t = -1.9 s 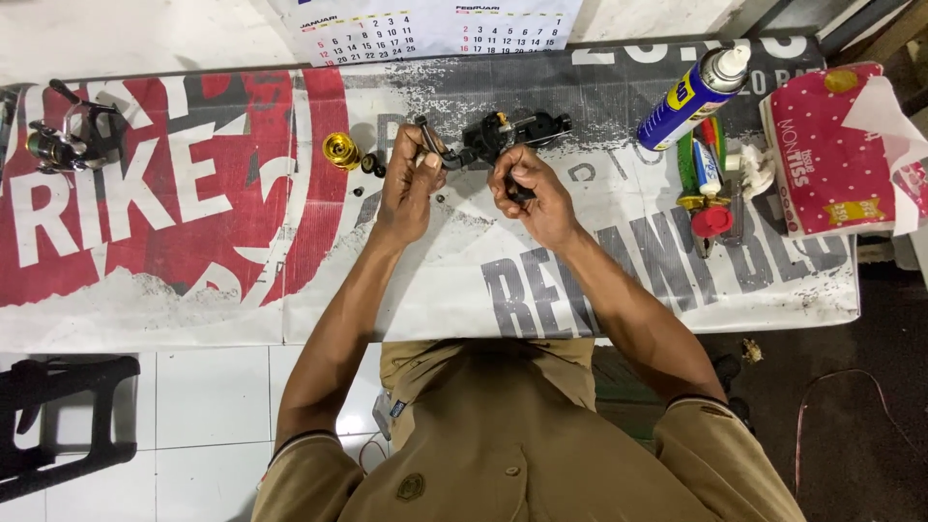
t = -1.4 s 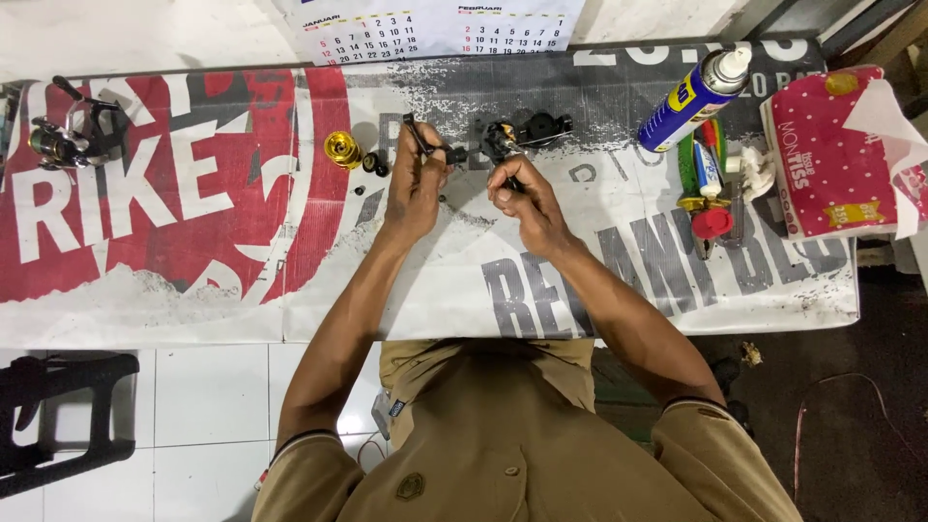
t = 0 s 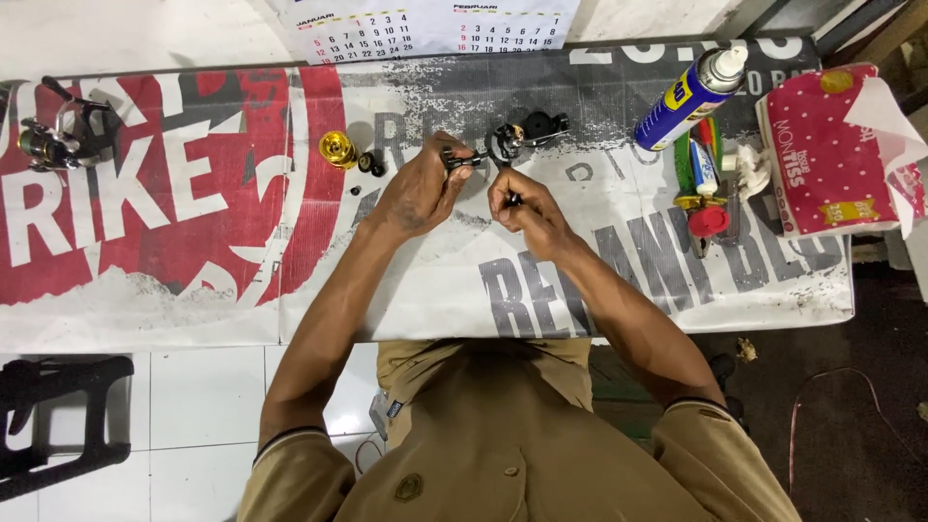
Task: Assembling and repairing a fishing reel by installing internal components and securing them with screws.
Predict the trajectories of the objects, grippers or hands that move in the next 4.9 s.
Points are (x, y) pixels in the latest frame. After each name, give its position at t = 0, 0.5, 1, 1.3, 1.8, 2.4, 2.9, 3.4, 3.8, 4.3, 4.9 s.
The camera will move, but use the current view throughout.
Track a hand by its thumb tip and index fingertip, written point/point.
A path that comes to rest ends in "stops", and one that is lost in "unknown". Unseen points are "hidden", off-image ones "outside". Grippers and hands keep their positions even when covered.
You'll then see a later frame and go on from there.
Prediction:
black fishing reel body with crank handle: (503, 145) (509, 152) (499, 163) (504, 158) (501, 143) (508, 146) (503, 151) (502, 148) (504, 150) (499, 155) (487, 157)
left hand: (465, 165)/(465, 157) (462, 153)/(470, 145) (461, 149)/(461, 160) (460, 154)/(464, 150) (456, 167)/(467, 150) (470, 140)/(456, 162) (464, 160)/(462, 182) (466, 173)/(467, 157) (467, 165)/(471, 171) (473, 164)/(471, 182) (426, 121)/(438, 108)
right hand: (500, 215)/(498, 211) (490, 221)/(491, 217) (491, 213)/(493, 213) (488, 222)/(483, 214) (496, 215)/(486, 208) (489, 211)/(482, 204) (486, 218)/(481, 214) (485, 215)/(480, 210) (485, 218)/(481, 214) (483, 224)/(480, 219) (489, 227)/(482, 226)

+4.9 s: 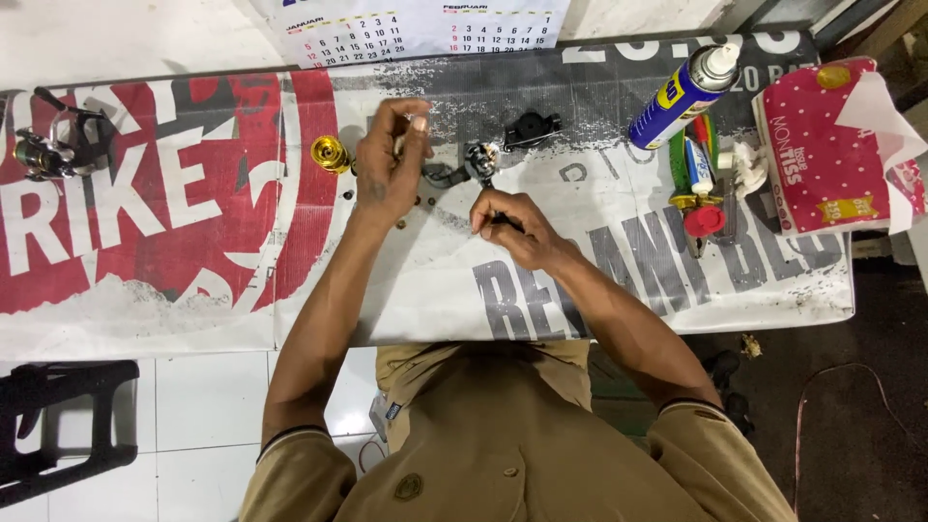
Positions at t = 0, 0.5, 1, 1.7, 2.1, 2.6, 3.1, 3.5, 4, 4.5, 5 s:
black fishing reel body with crank handle: (478, 160) (500, 148) (504, 146) (501, 150) (490, 158) (497, 153) (505, 148) (510, 146) (509, 145) stops
left hand: (415, 124)/(427, 112) (433, 184)/(450, 214) (454, 193)/(443, 228) (466, 207)/(442, 237) (416, 155)/(446, 139) (417, 167)/(459, 181) (421, 184)/(445, 223) (435, 178)/(436, 219) (427, 174)/(456, 204) (441, 186)/(449, 226) (391, 136)/(415, 121)
right hand: (482, 230)/(474, 229) (487, 210)/(482, 209) (490, 209)/(485, 210) (492, 214)/(488, 212) (485, 225)/(482, 223) (485, 218)/(484, 217) (488, 211)/(486, 212) (493, 209)/(487, 208) (493, 209)/(489, 210) (491, 209)/(488, 210) (498, 212)/(493, 211)

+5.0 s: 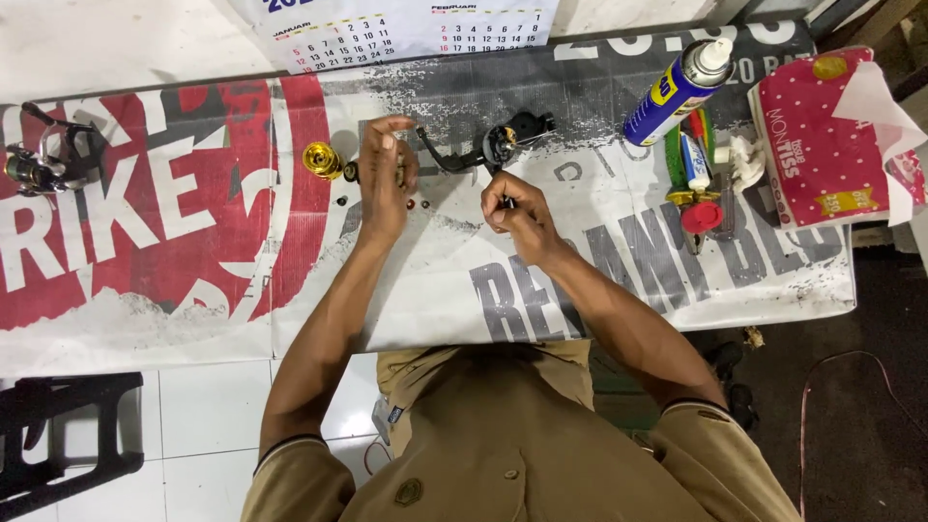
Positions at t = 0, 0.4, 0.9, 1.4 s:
black fishing reel body with crank handle: (496, 146) (486, 149) (474, 156) (472, 174)
left hand: (384, 142)/(408, 126) (452, 165)/(450, 182) (458, 173)/(451, 171) (452, 184)/(471, 187)
right hand: (495, 213)/(489, 213) (492, 211)/(489, 209) (521, 201)/(507, 203) (540, 202)/(523, 217)

